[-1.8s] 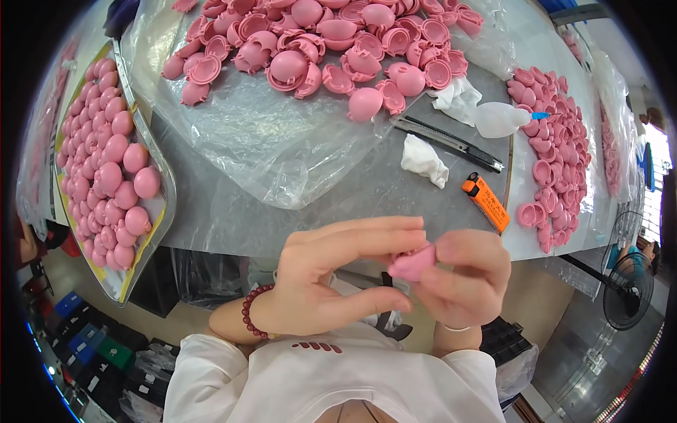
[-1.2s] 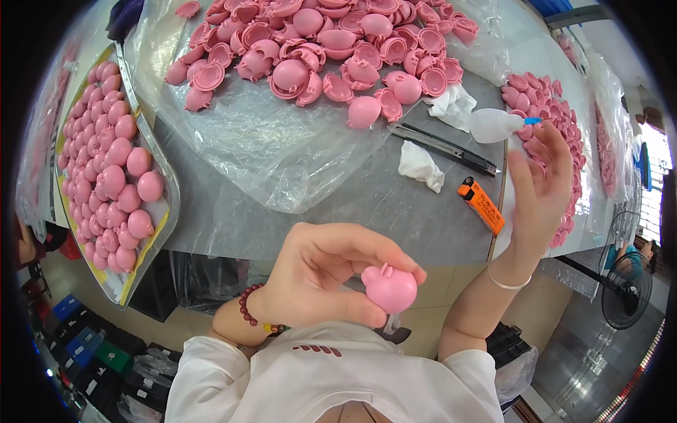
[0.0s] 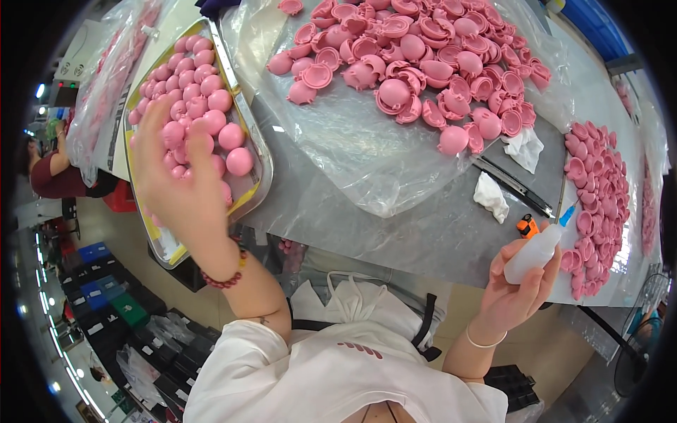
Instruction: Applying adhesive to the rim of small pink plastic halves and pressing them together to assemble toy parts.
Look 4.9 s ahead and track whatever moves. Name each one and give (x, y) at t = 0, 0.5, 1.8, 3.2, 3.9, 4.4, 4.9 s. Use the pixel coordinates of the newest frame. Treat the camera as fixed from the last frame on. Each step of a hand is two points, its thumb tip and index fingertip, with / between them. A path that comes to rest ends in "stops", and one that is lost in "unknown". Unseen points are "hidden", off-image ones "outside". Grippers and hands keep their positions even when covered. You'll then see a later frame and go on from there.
glue bottle with blue nozzle: (532, 254) (535, 258) (536, 335) (586, 245) (551, 169) stops
pink plastic half shell: (301, 93) (346, 139) (473, 275) (464, 269) (451, 273) (460, 280) (472, 276)
small pink plastic half shell: (571, 260) (571, 260) (571, 260) hidden (569, 261) (484, 256) (489, 268)
left hand: (204, 124)/(184, 97) (341, 143)/(350, 122) (454, 301)/(468, 248) (444, 285)/(460, 231) (419, 285)/(455, 235) (439, 292)/(454, 241) (454, 310)/(468, 251)
right hand: (544, 271)/(546, 222) (542, 279)/(545, 226) (520, 397)/(531, 300) (593, 264)/(609, 236) (566, 273)/(578, 256) (489, 281)/(497, 251) (489, 278)/(506, 252)

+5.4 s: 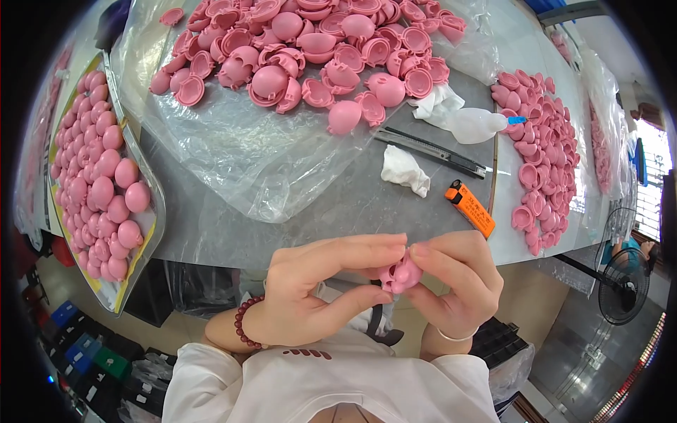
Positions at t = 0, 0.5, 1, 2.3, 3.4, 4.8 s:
glue bottle with blue nozzle: (476, 125) (476, 125) (476, 125) (472, 230) (462, 249) (512, 304)
pink plastic half shell: (394, 275) (389, 277) (380, 293) (154, 214) hidden hidden
pink plastic half shell: (189, 91) (189, 91) (189, 91) (189, 91) (236, 142) (392, 268)
left hand: (375, 295)/(389, 251) (390, 310)/(392, 253) (379, 337)/(390, 271) (186, 227)/(147, 195) (238, 153)/(232, 132) (381, 311)/(385, 228)
right hand: (400, 275)/(420, 253) (388, 291)/(424, 282) (524, 177)/(557, 156) (482, 234)/(472, 203) (473, 261)/(457, 221) (515, 349)/(516, 265)

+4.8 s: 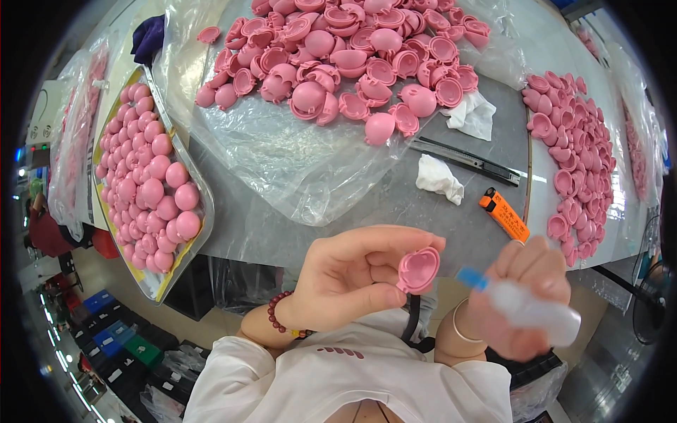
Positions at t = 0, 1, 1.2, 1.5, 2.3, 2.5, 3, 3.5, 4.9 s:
glue bottle with blue nozzle: (532, 311) (510, 331) (507, 329) (519, 325) (564, 274) (535, 142) (514, 132) stops
pink plastic half shell: (419, 270) (426, 272) (426, 274) (425, 276) (418, 268) (416, 276) (391, 273) (402, 272) (432, 278)
small pink plastic half shell: hidden hidden hidden hidden hidden hidden (566, 186) (449, 236) (443, 277)
left hand: (407, 310)/(416, 233) (411, 301)/(419, 245) (408, 300)/(426, 247) (407, 304)/(425, 250) (401, 296)/(411, 228) (392, 290)/(412, 233) (368, 297)/(369, 233) (375, 303)/(393, 239) (421, 299)/(434, 254)
right hand: (532, 358)/(538, 271) (508, 392)/(505, 284) (508, 390)/(502, 284) (519, 380)/(517, 277) (577, 307)/(594, 237) (534, 158)/(560, 135) (564, 188)/(573, 172) (458, 253)/(450, 221) (438, 276)/(455, 256)

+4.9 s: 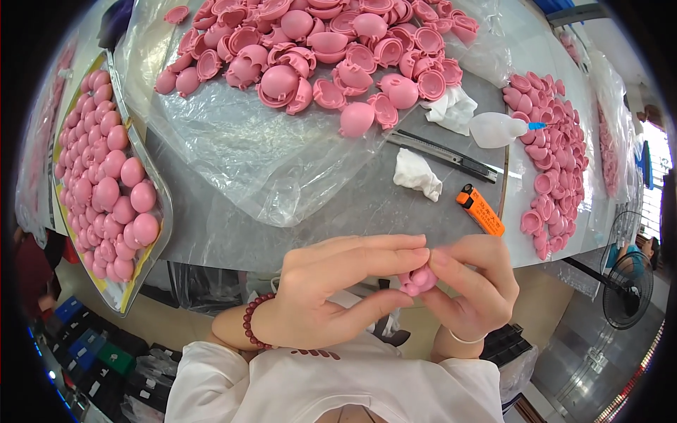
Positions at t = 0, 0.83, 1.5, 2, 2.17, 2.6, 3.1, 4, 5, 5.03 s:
glue bottle with blue nozzle: (497, 130) (497, 130) (483, 220) (481, 229) (482, 231) (484, 234) (485, 274) (511, 340) (507, 335) (505, 335)
pink plastic half shell: (413, 280) (395, 305) (355, 305) hidden hidden hidden hidden hidden hidden hidden
pink plastic half shell: (300, 95) (300, 95) (300, 95) (300, 95) (300, 95) (305, 122) (405, 258) (414, 274) (413, 283) (413, 282)
left hand: (401, 301)/(415, 256) (390, 354)/(408, 285) (329, 340)/(384, 291) (101, 194)/(82, 178) (183, 165)/(167, 128) (308, 168)/(310, 132) (398, 302)/(405, 275) (393, 304)/(417, 234) (392, 308)/(419, 247) (392, 308)/(419, 247)
right hand: (416, 276)/(438, 257) (498, 152)/(531, 124) (495, 229)/(478, 197) (488, 237)/(467, 206) (487, 238)/(468, 208) (490, 244)/(469, 209) (493, 303)/(464, 246) (514, 406)/(519, 296) (515, 396)/(515, 292) (515, 396)/(514, 292)

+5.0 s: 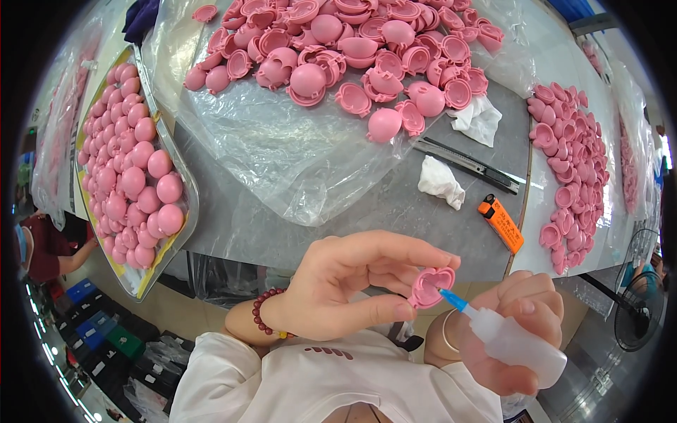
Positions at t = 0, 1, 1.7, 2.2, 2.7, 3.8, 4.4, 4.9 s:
glue bottle with blue nozzle: (515, 345) (513, 357) (518, 143) (518, 143) (518, 143) (518, 143) (518, 143) (533, 245)
pink plastic half shell: (432, 287) (425, 271) (400, 285) (403, 270) (390, 259) (416, 277) (397, 299) (368, 288)
small pink plastic half shell: hidden (552, 235) (552, 235) (554, 237) (446, 242) (431, 269) hidden hidden
left hand: (409, 312)/(440, 253) (410, 308)/(410, 242) (361, 303)/(398, 234) (357, 293)/(386, 217) (349, 291)/(373, 207) (411, 312)/(424, 251) (385, 333)/(406, 264) (319, 293)/(399, 258)
right hand: (518, 407)/(527, 303) (518, 410)/(527, 313) (547, 184)/(577, 163) (544, 240)/(551, 230) (444, 254)/(448, 237) (421, 284)/(433, 280) (533, 171)/(561, 144) (542, 262)/(539, 213)

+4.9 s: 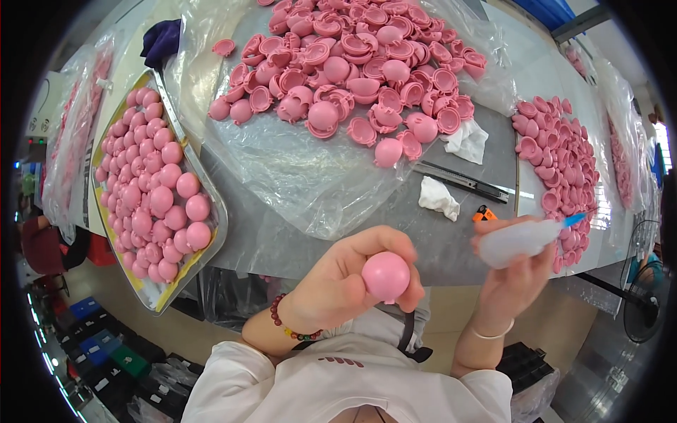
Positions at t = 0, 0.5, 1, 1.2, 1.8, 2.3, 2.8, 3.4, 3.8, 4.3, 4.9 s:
glue bottle with blue nozzle: (518, 241) (490, 248) (487, 256) (489, 258) (487, 255) (501, 260) (468, 291) (526, 281) (505, 325) (513, 319) (522, 311)
pink plastic half shell: (386, 276) (190, 214) hidden hidden hidden hidden hidden hidden hidden hidden hidden
pink plastic half shell: (223, 47) (223, 47) (223, 47) (223, 47) (223, 47) (285, 72) (405, 271) (425, 269) (429, 274) (432, 279) (430, 281)
left hand: (348, 284)/(407, 261) (201, 220)/(190, 193) (174, 203)/(156, 161) (137, 184)/(125, 150) (148, 125)/(145, 88) (271, 95)/(280, 75) (393, 296)/(405, 294) (414, 303)/(427, 246) (421, 300)/(419, 246) (425, 310)/(424, 255) (422, 314)/(420, 259)
right hand: (529, 255)/(524, 216) (495, 255)/(493, 224) (492, 266)/(485, 230) (493, 268)/(487, 233) (492, 265)/(485, 230) (502, 276)/(494, 244) (479, 314)/(463, 266) (514, 324)/(522, 254) (497, 381)/(491, 293) (507, 381)/(502, 284) (518, 369)/(514, 277)

